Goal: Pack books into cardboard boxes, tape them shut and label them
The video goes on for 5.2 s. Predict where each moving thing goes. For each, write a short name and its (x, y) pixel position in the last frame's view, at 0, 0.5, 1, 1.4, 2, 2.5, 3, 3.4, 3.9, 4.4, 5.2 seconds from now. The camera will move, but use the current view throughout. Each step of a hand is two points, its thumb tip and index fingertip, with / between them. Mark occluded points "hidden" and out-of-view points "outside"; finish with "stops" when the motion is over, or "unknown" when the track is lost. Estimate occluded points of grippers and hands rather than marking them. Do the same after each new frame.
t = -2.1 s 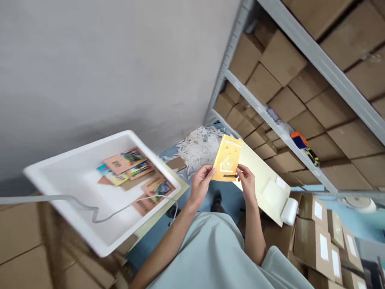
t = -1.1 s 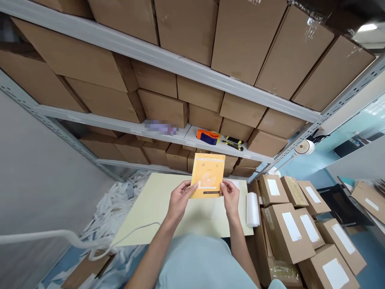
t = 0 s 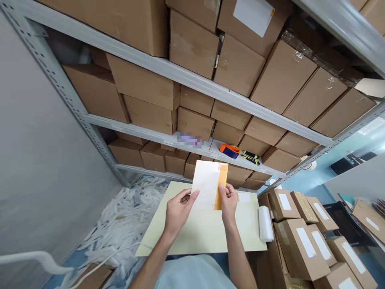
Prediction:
thin yellow book: (210, 185) (200, 188) (205, 188) (201, 190) (205, 182) (206, 183) (210, 180) (207, 184) (204, 190) (206, 187) (185, 203)
left hand: (200, 191)/(198, 194) (186, 199)/(188, 202) (193, 196)/(193, 188) (188, 194)/(187, 197) (198, 202)/(203, 197) (191, 187)/(191, 187) (201, 197)/(204, 191) (193, 184)/(192, 182) (185, 186)/(189, 186) (186, 186)/(190, 183) (170, 210)/(174, 199)
right hand: (221, 184)/(218, 186) (210, 190)/(213, 185) (212, 190)/(207, 194) (210, 187)/(205, 189) (200, 191)/(198, 198) (212, 186)/(211, 184) (209, 190)/(205, 196) (216, 189)/(211, 189) (221, 190)/(215, 185) (219, 189)/(217, 186) (193, 207)/(193, 199)

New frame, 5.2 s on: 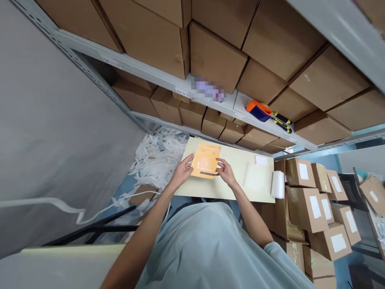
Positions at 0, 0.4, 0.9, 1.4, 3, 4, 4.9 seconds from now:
thin yellow book: (206, 160) (196, 151) stops
white foam wrap roll: (278, 185) (278, 185) (278, 185) (278, 178) (252, 174) (275, 179) (277, 183)
right hand: (216, 168)/(215, 159) (204, 156)/(202, 152) (245, 174)/(245, 171) (274, 183)/(281, 177) (247, 182)/(249, 173) (274, 186)/(276, 181) (217, 173)/(214, 167)

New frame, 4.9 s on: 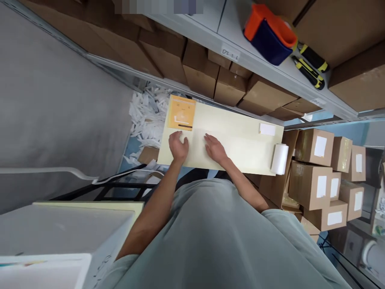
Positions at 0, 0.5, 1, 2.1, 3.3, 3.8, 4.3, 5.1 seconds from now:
thin yellow book: (182, 113) (184, 112) (210, 142) (205, 147) (228, 145) (228, 153) (230, 153) (234, 149)
slim black and yellow utility knife: (309, 72) (309, 72) (309, 72) (309, 72) (309, 72) (309, 72) (309, 72) (300, 72)
left hand: (186, 139)/(182, 131) (171, 119)/(171, 121) (196, 150)/(196, 149) (193, 148)/(192, 150) (232, 156)/(234, 155) (235, 146)/(234, 149) (235, 140)/(235, 138) (291, 92)/(299, 83)
right hand: (206, 145)/(202, 137) (180, 133)/(182, 129) (216, 147)/(218, 150) (205, 156)/(205, 151) (232, 159)/(233, 156) (231, 158)/(230, 160) (234, 158)/(233, 160) (301, 85)/(302, 74)

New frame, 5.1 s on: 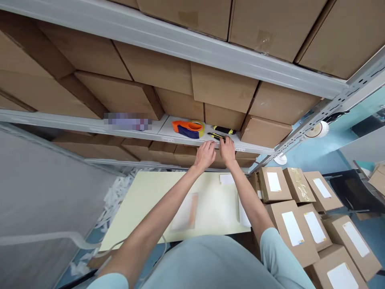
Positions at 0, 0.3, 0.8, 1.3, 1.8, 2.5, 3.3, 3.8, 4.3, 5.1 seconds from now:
thin yellow book: (185, 211) (185, 211) (189, 211) (187, 212) (186, 214) (187, 214) (181, 214) (187, 206) (184, 210) (163, 217)
slim black and yellow utility knife: (218, 137) (218, 149) (209, 202) (204, 203) (204, 217) (213, 246) (222, 137) (225, 140) stops
left hand: (213, 150)/(217, 143) (200, 181)/(203, 176) (199, 205)/(202, 200) (200, 205)/(202, 196) (200, 206)/(203, 197) (198, 206)/(201, 196) (210, 158)/(216, 150) (176, 216)/(173, 214) (179, 216)/(177, 219) (164, 220)/(163, 220)
right hand: (220, 144)/(220, 138) (222, 157)/(221, 152) (208, 207)/(211, 201) (204, 209)/(207, 203) (204, 230)/(206, 219) (211, 257)/(215, 245) (225, 141)/(223, 138) (196, 205)/(193, 203) (189, 225)/(188, 220) (183, 216)/(183, 218)

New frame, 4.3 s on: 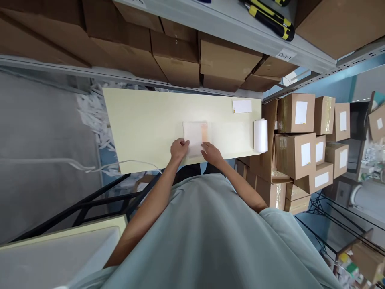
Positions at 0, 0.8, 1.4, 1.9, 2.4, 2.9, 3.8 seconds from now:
thin yellow book: (196, 138) (175, 144) (174, 146) (177, 138) (198, 133) (196, 135) (113, 114)
left hand: (187, 142)/(187, 144) (172, 145)/(170, 145) (178, 147)/(178, 141) (186, 137)/(186, 137) (182, 125)/(183, 126) (178, 130)/(179, 139) (109, 119)/(111, 112)
right hand: (202, 150)/(200, 145) (193, 142)/(193, 143) (193, 144)/(194, 144) (186, 139)/(184, 141) (206, 124)/(207, 120) (203, 129)/(206, 131) (143, 125)/(143, 115)

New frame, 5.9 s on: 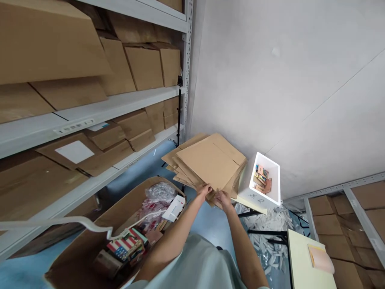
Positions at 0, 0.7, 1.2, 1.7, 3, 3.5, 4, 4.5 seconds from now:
folding brown cardboard box: (211, 161) (243, 163) (314, 232) outside outside outside outside outside
left hand: (210, 178)/(210, 179) (227, 168)/(228, 166) (296, 219)/(297, 213) outside/(366, 271) unknown

